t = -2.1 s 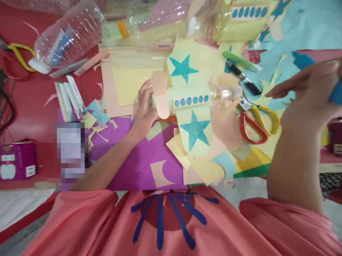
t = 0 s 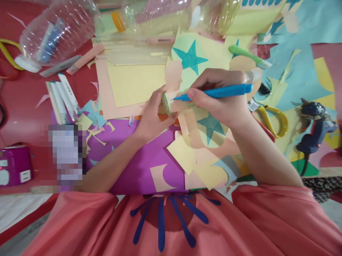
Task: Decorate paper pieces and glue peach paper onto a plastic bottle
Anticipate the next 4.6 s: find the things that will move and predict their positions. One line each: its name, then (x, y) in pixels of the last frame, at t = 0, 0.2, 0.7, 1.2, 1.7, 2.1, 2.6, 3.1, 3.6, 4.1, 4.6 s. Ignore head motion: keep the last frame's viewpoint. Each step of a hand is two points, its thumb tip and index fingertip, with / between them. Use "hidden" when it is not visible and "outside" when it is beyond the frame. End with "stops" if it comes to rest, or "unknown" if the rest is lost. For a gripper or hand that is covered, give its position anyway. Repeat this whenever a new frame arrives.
blue marker: (215, 93) (216, 93) (223, 89) (235, 83) (212, 98) (210, 100) (203, 111) (198, 115) (209, 101) (205, 102) (204, 108)
plastic bottle airplane with star-decorated paper wings: hidden (206, 91) (205, 91) (204, 90) (200, 89) (199, 89) (199, 89) (198, 90) (200, 94) stops
right hand: (180, 91)/(194, 99) (181, 90)/(199, 99) (191, 86)/(204, 99) (199, 75)/(201, 89) (186, 93)/(188, 101) (185, 94)/(185, 103) (180, 106)/(183, 114) (175, 112)/(177, 119) (182, 95)/(185, 104) (179, 98)/(179, 103) (178, 107)/(183, 115)

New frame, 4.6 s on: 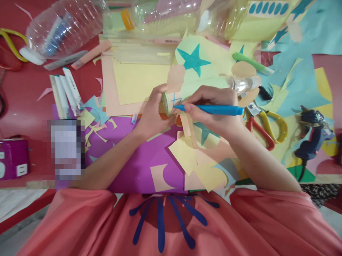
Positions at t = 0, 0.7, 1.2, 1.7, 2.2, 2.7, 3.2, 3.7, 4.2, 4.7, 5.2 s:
blue marker: (209, 110) (213, 101) (211, 103) (217, 107) (224, 102) (205, 107) (205, 109) (214, 108) (220, 100) (215, 101) (217, 101)
right hand: (183, 107)/(188, 115) (188, 93)/(190, 102) (187, 97)/(186, 104) (190, 101)/(197, 112) (192, 100)/(197, 112) (180, 104)/(181, 107) (180, 105)/(181, 110) (186, 103)/(194, 113) (191, 95)/(196, 104) (187, 95)/(190, 105) (189, 95)/(192, 105)

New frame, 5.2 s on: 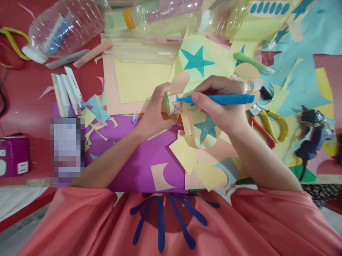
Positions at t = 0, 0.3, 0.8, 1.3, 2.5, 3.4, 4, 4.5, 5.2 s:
blue marker: (217, 100) (218, 99) (221, 100) (220, 100) (207, 108) (209, 106) (211, 106) (215, 107) (208, 112)
right hand: (190, 94)/(193, 104) (191, 94)/(196, 104) (194, 94)/(198, 104) (196, 94)/(198, 103) (181, 103)/(181, 109) (183, 102)/(184, 110) (186, 99)/(185, 107) (189, 98)/(190, 111) (182, 108)/(185, 116)

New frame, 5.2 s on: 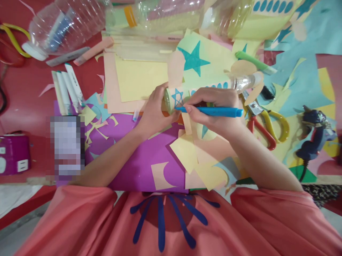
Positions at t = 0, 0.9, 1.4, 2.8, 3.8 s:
blue marker: (209, 111) (213, 107) (215, 106) (220, 104) (224, 101)
right hand: (183, 106)/(186, 115) (186, 100)/(189, 112) (187, 99)/(190, 111) (190, 96)/(193, 109) (191, 96)/(199, 109)

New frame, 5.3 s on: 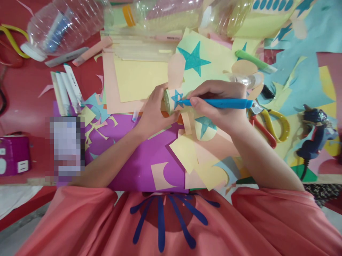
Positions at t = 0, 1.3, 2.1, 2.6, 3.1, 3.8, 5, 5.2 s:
blue marker: (216, 103) (219, 101) (250, 87) (218, 114) (218, 106) (225, 97) (246, 122) (250, 127)
plastic bottle airplane with star-decorated paper wings: (206, 90) (206, 90) (206, 93) (193, 55) (168, 78) (169, 104) (163, 104) (162, 104)
left hand: (182, 113)/(174, 89) (181, 113)/(175, 88) (181, 111)/(172, 88) (176, 112)/(153, 76) (193, 141)/(202, 117) (162, 124)/(177, 117) (179, 131)/(197, 116) (179, 130)/(198, 116)
right hand: (188, 98)/(188, 107) (192, 94)/(191, 104) (239, 64)/(209, 65) (195, 141)/(205, 88) (197, 106)/(191, 94) (207, 114)/(211, 88) unknown

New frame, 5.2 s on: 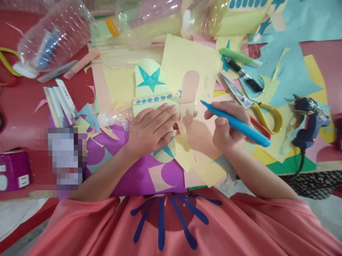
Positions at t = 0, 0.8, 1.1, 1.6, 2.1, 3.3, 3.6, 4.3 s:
blue marker: (235, 124) (215, 128) (212, 126) (218, 125) (225, 123) (214, 116) (212, 118) (200, 124)
plastic bottle airplane with star-decorated paper wings: (151, 109) (150, 108) (150, 108) (150, 108) (150, 107) (143, 100) stops
left hand: (171, 132)/(186, 118) (171, 130)/(186, 114) (171, 130)/(186, 114) (170, 130)/(187, 113) (170, 129)/(187, 113) (164, 121)/(175, 106) stops
right hand: (212, 125)/(208, 109) (192, 127)/(192, 119) (191, 125)/(190, 120) (195, 121)/(193, 119) (200, 118)/(200, 118) (195, 115)/(191, 107) (195, 116)/(191, 109) (186, 122)/(181, 118)

